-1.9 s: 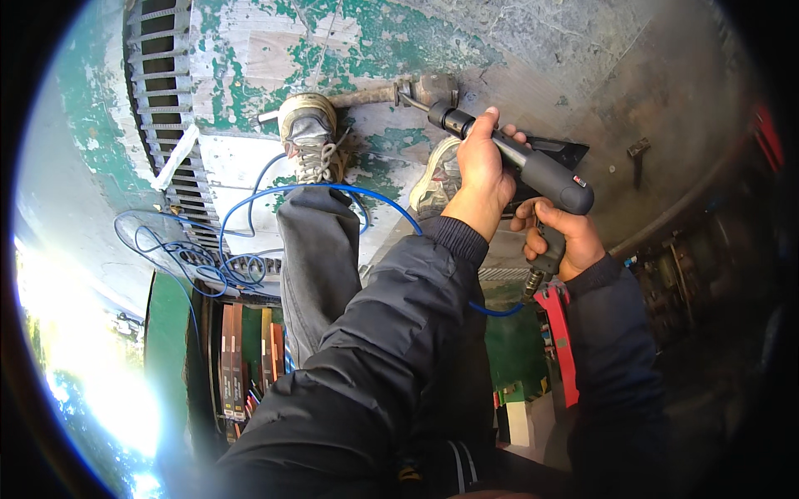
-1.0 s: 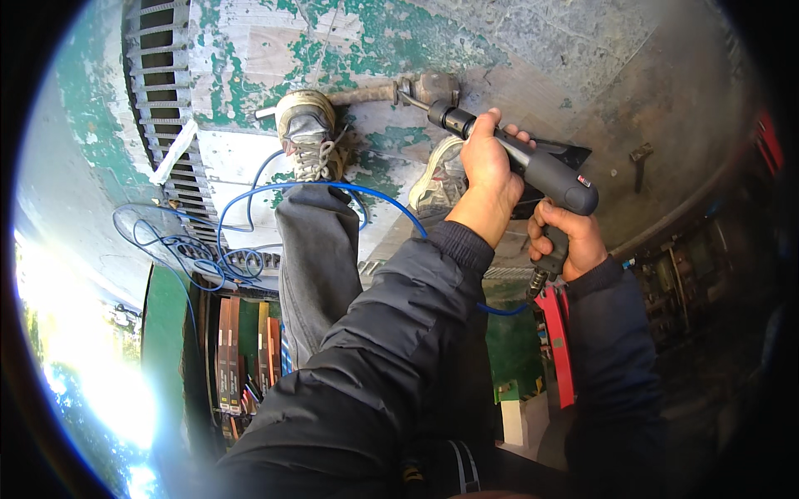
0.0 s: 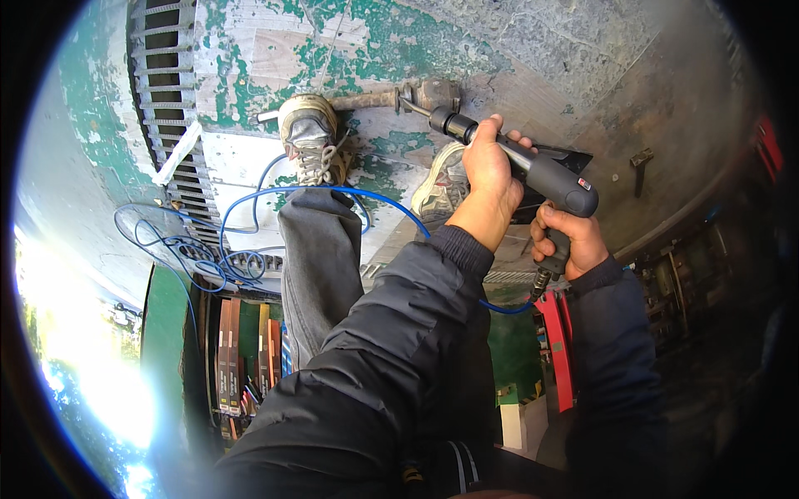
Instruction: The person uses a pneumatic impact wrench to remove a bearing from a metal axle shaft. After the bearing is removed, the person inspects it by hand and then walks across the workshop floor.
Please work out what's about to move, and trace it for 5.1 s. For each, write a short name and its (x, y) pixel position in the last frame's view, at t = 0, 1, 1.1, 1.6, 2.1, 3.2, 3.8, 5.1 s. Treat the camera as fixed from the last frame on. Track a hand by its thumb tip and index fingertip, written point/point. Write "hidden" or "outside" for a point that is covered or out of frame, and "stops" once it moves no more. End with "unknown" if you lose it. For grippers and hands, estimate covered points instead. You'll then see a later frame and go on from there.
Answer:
black pneumatic impact tool: (524, 160) (521, 160) (521, 160) (519, 159) (517, 159) (514, 157) (509, 157) (505, 155)
left hand: (494, 117)/(497, 123) (491, 117)/(495, 123) (491, 117)/(494, 123) (489, 115)/(492, 125) (486, 114)/(491, 123) (480, 110)/(483, 124) (478, 111)/(484, 124) (473, 111)/(483, 127)

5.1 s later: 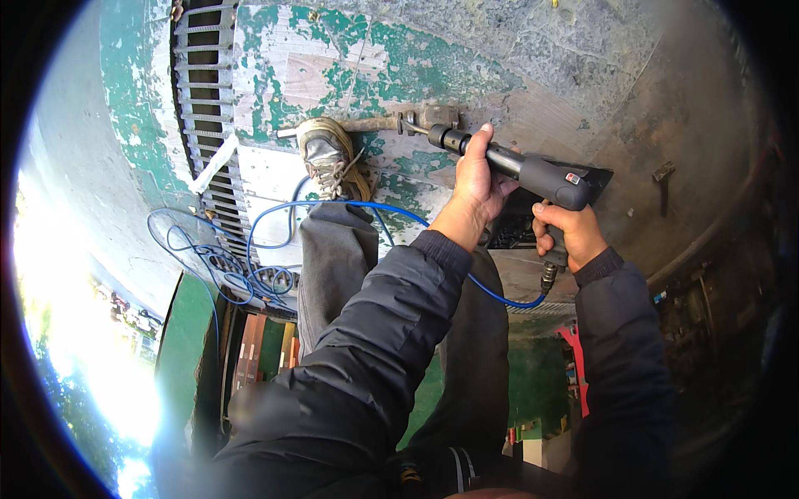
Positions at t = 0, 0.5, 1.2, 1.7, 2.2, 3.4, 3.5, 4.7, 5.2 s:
black pneumatic impact tool: (517, 166) (518, 165) (517, 165) (516, 165) (516, 164) (514, 166) (514, 166) (545, 246) (518, 251)
blue air hose: (347, 202) (346, 201) (345, 202) (344, 202) (342, 202) (342, 204) (342, 204) (331, 216) (340, 213)
left hand: (485, 125)/(497, 142) (485, 125)/(497, 141) (485, 125)/(496, 138) (485, 126)/(499, 140) (485, 126)/(498, 140) (483, 127)/(495, 139) (483, 127)/(495, 139) (445, 134)/(456, 158) (429, 109)/(431, 126)
right hand: (537, 206)/(542, 215) (537, 206)/(542, 214) (537, 205)/(542, 214) (537, 205)/(541, 214) (536, 205)/(543, 214) (534, 207)/(538, 216) (534, 207)/(539, 216) (524, 313)/(525, 276) (500, 312)/(502, 279)

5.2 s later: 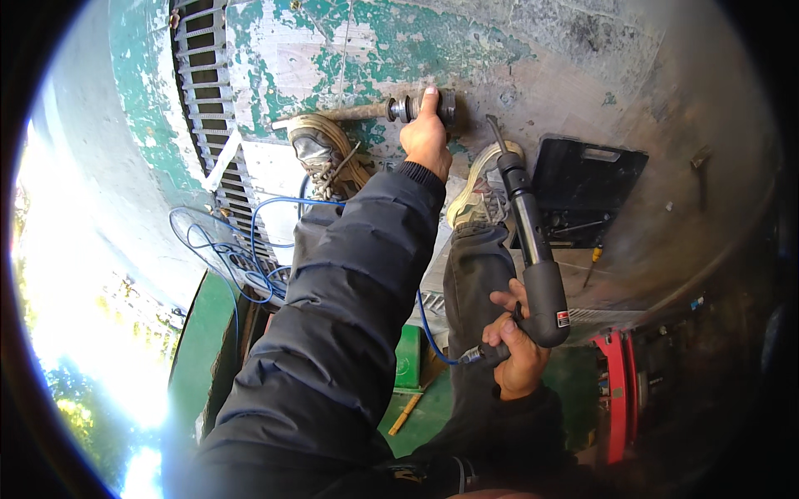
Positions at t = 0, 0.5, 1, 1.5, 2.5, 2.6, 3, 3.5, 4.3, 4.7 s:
black pneumatic impact tool: (534, 247) (541, 250) (527, 249) (498, 228) (534, 195) (537, 187) (542, 171) (519, 192) (527, 208) (527, 205)
silver bearing ring: (392, 110) (393, 100) (401, 120) stops
blue air hose: (322, 202) (333, 202) (326, 199) (325, 203) (360, 199) (360, 199) (364, 200) (351, 197) (331, 201) (329, 201)
left hand: (430, 89)/(438, 109) (431, 129)/(445, 134) (439, 118)/(446, 134) (419, 157)/(474, 175) (498, 152)/(519, 159) (503, 145)/(518, 152) (504, 132)/(515, 142) (512, 163)/(525, 176) (521, 181)/(527, 194) (527, 173)/(530, 197)
right hand: (508, 322)/(515, 282) (503, 329)/(517, 286) (494, 338)/(512, 286) (508, 312)/(500, 289) (559, 245)/(561, 236) (564, 233)/(562, 223) (570, 220)/(568, 211) (545, 237)/(538, 229) (562, 248)/(529, 246) (561, 243)/(531, 244)

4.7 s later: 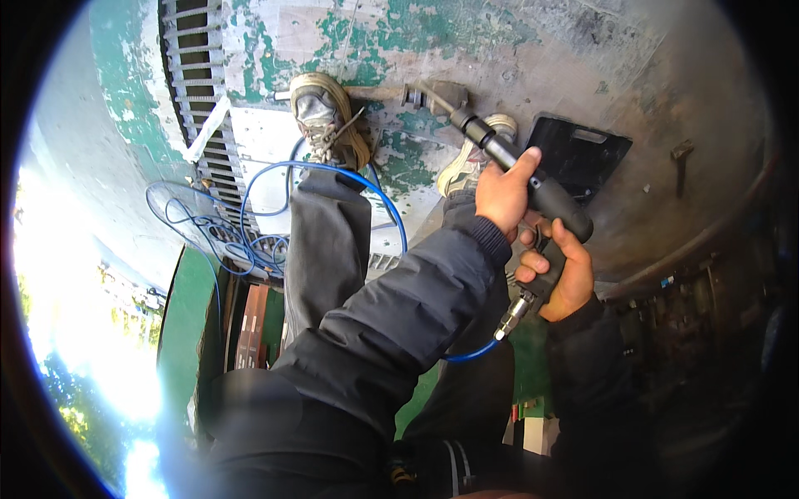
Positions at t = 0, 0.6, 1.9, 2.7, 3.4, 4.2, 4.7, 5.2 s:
black pneumatic impact tool: (529, 178) (529, 173) (526, 149) (556, 155) (559, 84) (508, 109) stops
silver bearing ring: (406, 94) (406, 94) (406, 94) (406, 94) (406, 94) (362, 98) (336, 102) (315, 109)
blue air hose: (337, 168) (334, 169) (340, 169) (326, 167) (370, 218) (368, 164) stops
left hand: (530, 150)/(530, 171) (525, 144)/(535, 164) (521, 128)/(528, 148) (570, 138)/(564, 158) (360, 160)/(347, 144) (364, 91)/(362, 83) (331, 105)/(334, 85) (316, 114)/(317, 91)
right hand: (560, 215)/(533, 215) (562, 210)/(529, 211) (557, 188)/(537, 198) (604, 219)/(564, 202) (576, 120)/(560, 121) (389, 87)/(391, 80) (423, 101)/(420, 94) (419, 108)/(420, 96)

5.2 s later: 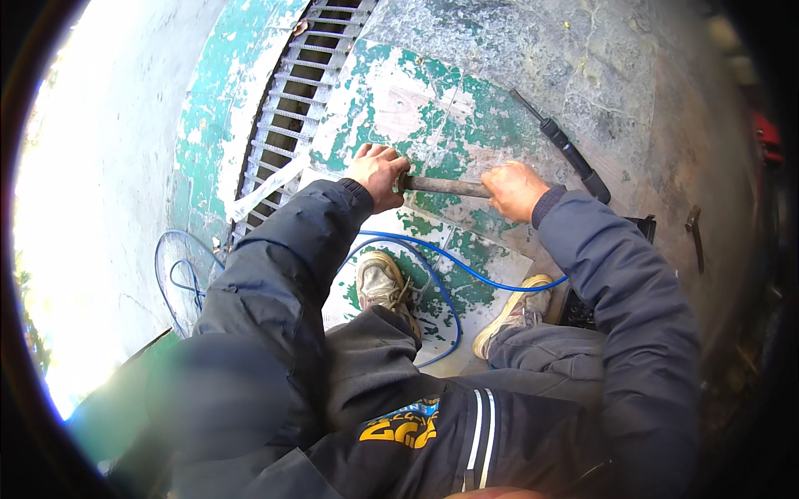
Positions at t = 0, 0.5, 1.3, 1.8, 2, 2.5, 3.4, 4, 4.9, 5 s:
rusty metal axle shaft: (459, 188) (468, 186) (494, 184) (494, 184) (494, 184) (494, 184) (494, 184) (494, 184) (474, 180) (475, 182)
silver bearing ring: (401, 182) (375, 165) (488, 183) (498, 184) (500, 186) (500, 184) (496, 183) (492, 182) (432, 206) (432, 206)
left hand: (396, 193)/(403, 172) (380, 187)/(381, 157) (485, 214)/(495, 163) (486, 200)/(500, 159) (486, 199)/(500, 160) (481, 191)/(498, 162) (481, 179)/(494, 163) (474, 174)/(486, 163) (419, 207)/(430, 198) (420, 208)/(431, 199)
right hand: (493, 200)/(495, 189) (507, 201)/(509, 190) (505, 195)/(494, 184) (517, 193)/(506, 186) (520, 194)/(508, 188) (520, 193)/(508, 186) (516, 190)/(504, 185) (605, 177)/(599, 167) (546, 208)/(542, 189) (543, 210)/(538, 191)

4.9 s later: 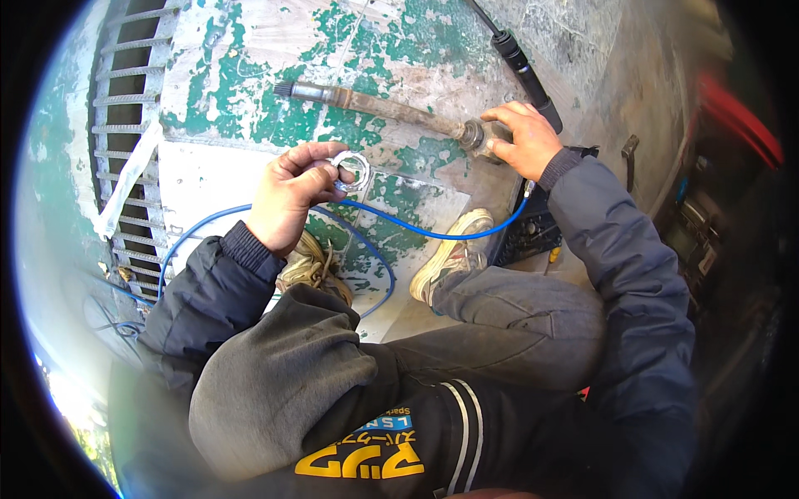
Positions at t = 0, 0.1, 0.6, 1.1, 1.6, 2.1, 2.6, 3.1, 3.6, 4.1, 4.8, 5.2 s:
silver bearing ring: (351, 171) (351, 171) (379, 173) (427, 201) (436, 220) (436, 220) (436, 215) (437, 214) (441, 207) (437, 206) (417, 201) (411, 184)
left hand: (330, 170)/(342, 149) (331, 170)/(343, 150) (362, 184)/(368, 151) (408, 212)/(415, 175) (422, 213)/(423, 198) (423, 210)/(421, 206) (419, 204)/(419, 201) (421, 199)/(420, 199) (426, 242)/(434, 173) (425, 239)/(429, 175) (413, 233)/(414, 182) (409, 215)/(408, 166)
right hand: (494, 144)/(488, 118) (490, 146)/(483, 120) (471, 158)/(461, 130) (457, 210)/(446, 191) (461, 225)/(450, 206) (465, 225)/(447, 205) (465, 226)/(446, 201) (465, 229)/(448, 200) (467, 220)/(448, 189) (464, 217)/(446, 190) (658, 186)/(641, 146) (622, 255)/(612, 203)

